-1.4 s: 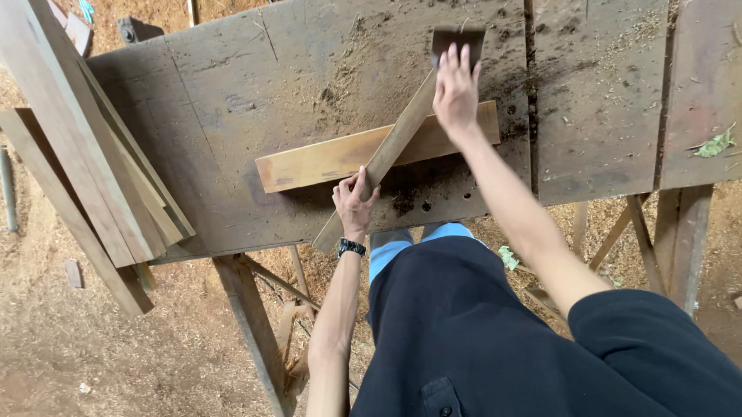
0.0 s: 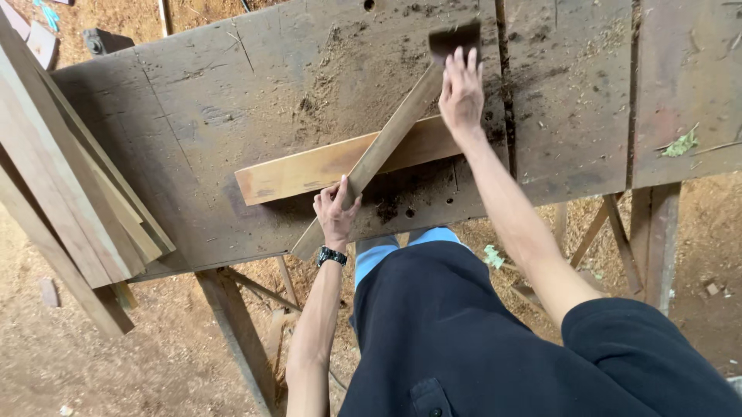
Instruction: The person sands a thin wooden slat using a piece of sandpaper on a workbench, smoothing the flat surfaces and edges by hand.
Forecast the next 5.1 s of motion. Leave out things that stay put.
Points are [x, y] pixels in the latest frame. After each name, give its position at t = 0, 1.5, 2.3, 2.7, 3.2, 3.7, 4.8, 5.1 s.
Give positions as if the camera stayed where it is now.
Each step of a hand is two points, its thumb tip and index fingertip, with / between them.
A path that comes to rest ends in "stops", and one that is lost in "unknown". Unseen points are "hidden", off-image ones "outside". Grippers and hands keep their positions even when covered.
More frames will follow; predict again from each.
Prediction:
thin wooden slat: [380, 148] [368, 128] [374, 127] [373, 131] [373, 131] [375, 124] [384, 137] [375, 141]
dark piece of sandpaper: [454, 44] [404, 99] [437, 74] [448, 68] [436, 83] [430, 79] [406, 160] [407, 153]
left hand: [358, 198]/[343, 175] [373, 132]/[373, 112] [373, 131]/[374, 113] [373, 132]/[374, 116] [373, 132]/[374, 116] [372, 130]/[374, 112] [373, 132]/[377, 110] [353, 170]/[353, 147]
right hand: [448, 69]/[451, 55] [384, 104]/[392, 110] [424, 71]/[421, 79] [435, 67]/[429, 70] [429, 75]/[424, 82] [421, 76]/[418, 86] [405, 160]/[411, 163] [401, 154]/[407, 155]

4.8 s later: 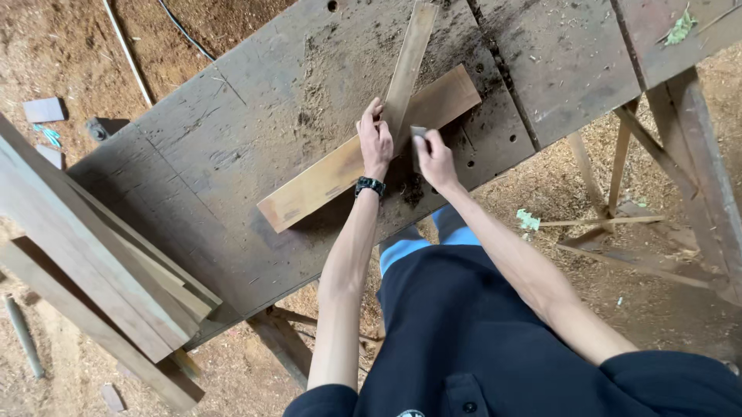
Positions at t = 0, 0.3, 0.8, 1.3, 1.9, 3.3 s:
thin wooden slat: [391, 125] [384, 132] [376, 135] [382, 117] [382, 113] [372, 140]
dark piece of sandpaper: [419, 139] [417, 130] [387, 137] [407, 68] [410, 57] [405, 72]
left hand: [379, 124]/[376, 102] [372, 166]/[366, 145] [363, 164]/[360, 141] [373, 158]/[364, 134] [370, 156]/[362, 132] [366, 164]/[358, 140]
right hand: [418, 138]/[424, 141] [412, 134]/[418, 134] [370, 138]/[375, 142] [391, 74]/[392, 78] [396, 66]/[396, 74] [385, 79]/[384, 86]

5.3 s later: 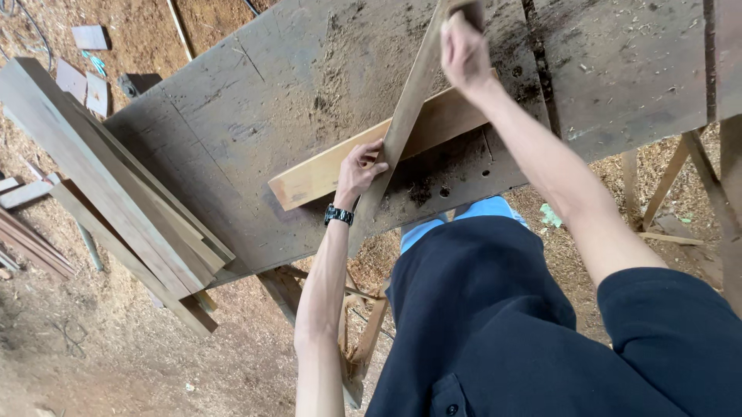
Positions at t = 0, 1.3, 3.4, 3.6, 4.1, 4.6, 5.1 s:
thin wooden slat: [403, 122] [394, 130] [412, 128] [411, 141] [416, 150] [421, 145] [415, 142]
dark piece of sandpaper: [466, 16] [398, 147] [534, 17] [566, 104] [578, 173] [421, 145] [415, 146]
left hand: [386, 167]/[380, 141] [384, 159]/[380, 132] [403, 168]/[384, 143] [414, 202]/[373, 178] [412, 213]/[391, 186] [412, 206]/[408, 191] [415, 203]/[390, 185]
right hand: [445, 33]/[445, 44] [389, 158]/[391, 161] outside [585, 86]/[583, 89] [600, 162]/[594, 162] [431, 162]/[428, 160] [435, 160]/[411, 157]

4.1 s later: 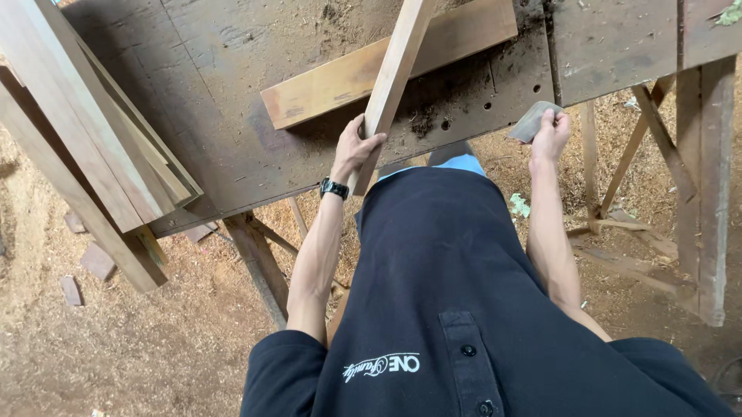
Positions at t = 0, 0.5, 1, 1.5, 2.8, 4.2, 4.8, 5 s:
thin wooden slat: [394, 72] [397, 77] [395, 60] [396, 45] [391, 44] [387, 49] [385, 57] [389, 47]
dark piece of sandpaper: [532, 122] [401, 53] [393, 69] outside outside outside outside outside
left hand: [383, 137]/[365, 113] [383, 137]/[379, 129] [387, 125]/[366, 101] [384, 118]/[372, 94] [379, 115]/[363, 88] stops
right hand: [551, 110]/[545, 112] [409, 74]/[407, 71] [410, 87]/[388, 79] [425, 19]/[394, 10] outside outside [410, 9]/outside outside

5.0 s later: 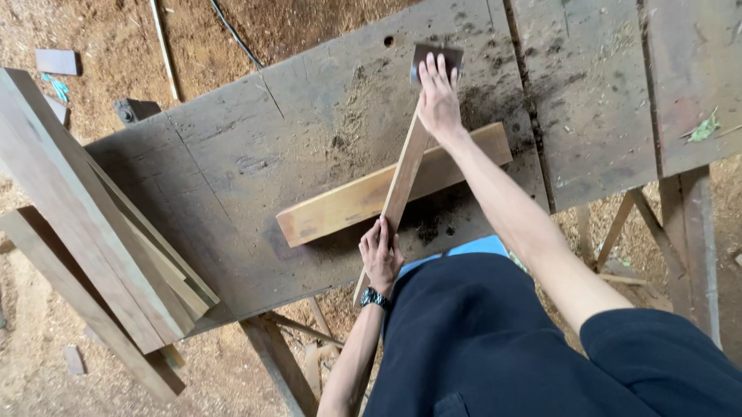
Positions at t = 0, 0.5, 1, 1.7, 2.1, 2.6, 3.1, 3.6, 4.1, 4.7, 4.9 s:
dark piece of sandpaper: [436, 65] [445, 53] [456, 46] [456, 59] [449, 83] [454, 71] [455, 60] [450, 57] [448, 65] [448, 81] [446, 59]
left hand: [395, 235]/[381, 216] [394, 234]/[381, 215] [393, 235]/[381, 215] [402, 216]/[389, 194] [422, 168]/[423, 136] stops
right hand: [426, 89]/[424, 65] [431, 74]/[431, 51] [441, 66]/[441, 46] [450, 82]/[451, 61] [446, 105]/[444, 81] [450, 96]/[450, 72] [449, 84]/[449, 65] [450, 78]/[448, 62] [445, 89]/[443, 68] [447, 105]/[443, 82] [443, 83]/[440, 64]

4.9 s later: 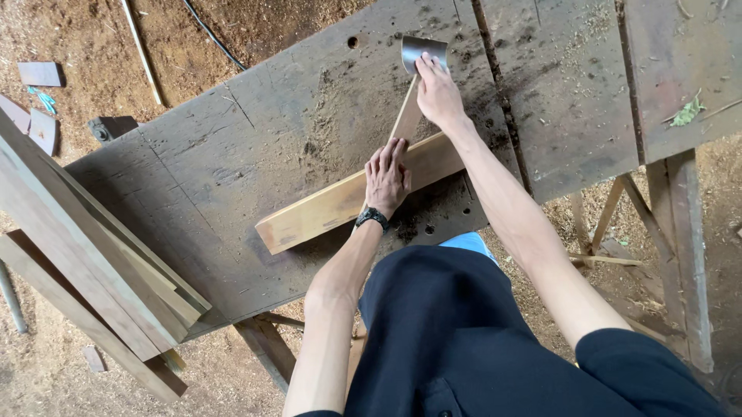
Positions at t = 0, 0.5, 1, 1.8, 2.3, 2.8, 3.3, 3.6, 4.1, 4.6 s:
dark piece of sandpaper: [424, 57] [424, 46] [425, 54] [421, 71] [421, 83] [422, 102] [440, 69] [440, 56] [440, 50] [441, 58]
right hand: [423, 82]/[419, 62] [421, 72]/[420, 52] [422, 77]/[420, 59] [423, 103]/[414, 83] [419, 109]/[415, 84] [422, 121]/[426, 98] [435, 93]/[435, 74] [437, 86]/[435, 66] [436, 79]/[435, 89] [436, 89]/[432, 87]

